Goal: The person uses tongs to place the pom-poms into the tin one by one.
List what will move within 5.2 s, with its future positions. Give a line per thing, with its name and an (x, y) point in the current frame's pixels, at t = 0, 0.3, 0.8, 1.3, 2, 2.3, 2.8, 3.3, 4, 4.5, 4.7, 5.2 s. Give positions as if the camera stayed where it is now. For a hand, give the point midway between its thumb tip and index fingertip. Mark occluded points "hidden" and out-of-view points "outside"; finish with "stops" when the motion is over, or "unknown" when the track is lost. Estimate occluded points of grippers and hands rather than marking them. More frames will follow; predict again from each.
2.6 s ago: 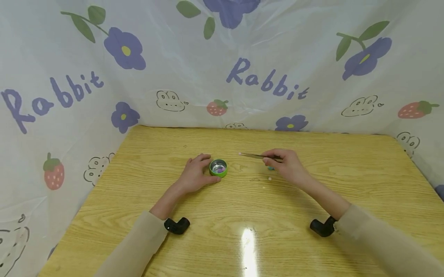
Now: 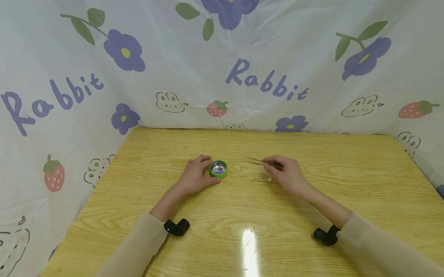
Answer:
metal tweezers: (264, 162) (279, 161) (293, 165) (294, 164) (291, 163) (290, 164) (290, 164) (290, 164) (291, 161) (284, 158) (280, 159) (263, 161)
pink pom-pom: (272, 160) (272, 160) (272, 160) (272, 160) (272, 160) (272, 160) (272, 160) (272, 160) (272, 157) (264, 154) (260, 155) (244, 157)
right hand: (257, 164) (272, 162) (286, 166) (287, 165) (284, 164) (284, 164) (284, 164) (284, 165) (284, 162) (277, 159) (274, 161) (257, 162)

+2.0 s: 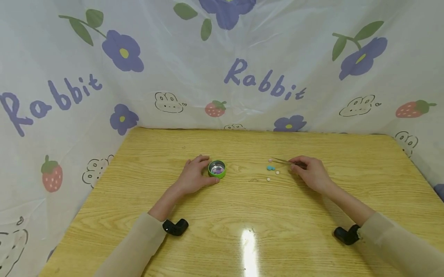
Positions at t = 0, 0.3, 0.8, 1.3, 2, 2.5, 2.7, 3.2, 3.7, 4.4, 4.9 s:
metal tweezers: (289, 162) (288, 163) (288, 163) (288, 164) (289, 160) (282, 157) (278, 159) (261, 161) (242, 165) (237, 166) (237, 167)
pink pom-pom: (270, 160) (270, 160) (270, 160) (270, 160) (271, 156) (262, 154) (259, 154) (242, 157) (223, 164) (218, 166) hidden
right hand: (283, 163) (282, 164) (282, 164) (282, 164) (283, 162) (276, 159) (272, 160) (256, 162) (238, 167) (233, 168) (234, 169)

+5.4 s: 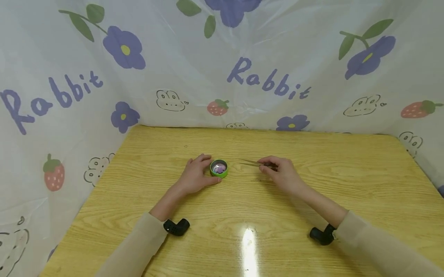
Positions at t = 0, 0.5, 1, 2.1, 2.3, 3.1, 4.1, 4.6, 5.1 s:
metal tweezers: (257, 164) (285, 164) (300, 173) (300, 176) (300, 176) (300, 177) (285, 165) (263, 163) (249, 162)
white pom-pom: (280, 172) (280, 172) (280, 172) (280, 172) (280, 172) (280, 172) (265, 162) (243, 160) (230, 161)
right hand: (252, 165) (279, 165) (293, 174) (294, 177) (294, 177) (293, 177) (279, 167) (258, 165) (245, 163)

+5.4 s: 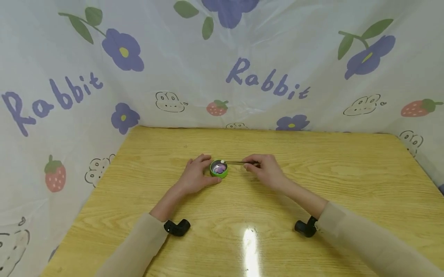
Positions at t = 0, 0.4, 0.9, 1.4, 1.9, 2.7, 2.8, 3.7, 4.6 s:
metal tweezers: (241, 163) (239, 165) (243, 161) (248, 162) (265, 164) (296, 170) stops
right hand: (237, 164) (233, 165) (238, 162) (242, 163) (259, 166) (290, 172) stops

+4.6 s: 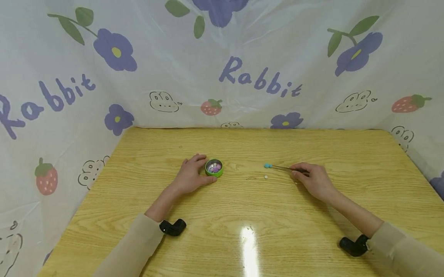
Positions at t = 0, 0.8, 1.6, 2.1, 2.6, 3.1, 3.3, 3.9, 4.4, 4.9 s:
metal tweezers: (289, 169) (292, 161) (278, 162) (263, 162) (248, 164) (238, 165) (237, 165) (233, 166) (237, 168) (261, 163)
small blue pom-pom: (271, 166) (272, 156) (258, 158) (243, 159) (228, 163) (219, 164) (217, 163) (214, 165) hidden hidden
right hand: (284, 170) (286, 162) (272, 163) (257, 163) (242, 165) (234, 166) (232, 166) (229, 166) (232, 169) (256, 164)

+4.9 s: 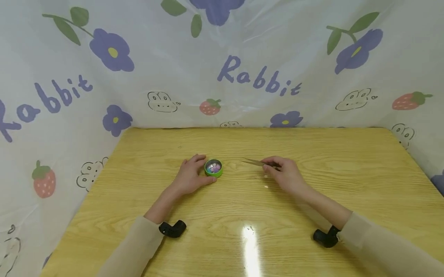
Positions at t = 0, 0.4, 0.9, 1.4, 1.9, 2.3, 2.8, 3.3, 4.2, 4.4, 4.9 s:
metal tweezers: (260, 163) (285, 163) (297, 167) (292, 167) (290, 167) (289, 167) (289, 167) (288, 168) (276, 164) (267, 163) (246, 164)
larger blue pom-pom: (270, 165) (270, 165) (270, 165) (270, 165) (270, 165) (270, 165) (270, 165) (269, 165) (256, 162) (247, 159) (227, 163)
right hand: (256, 164) (279, 164) (290, 167) (286, 169) (284, 169) (284, 168) (283, 168) (283, 169) (270, 165) (261, 164) (242, 165)

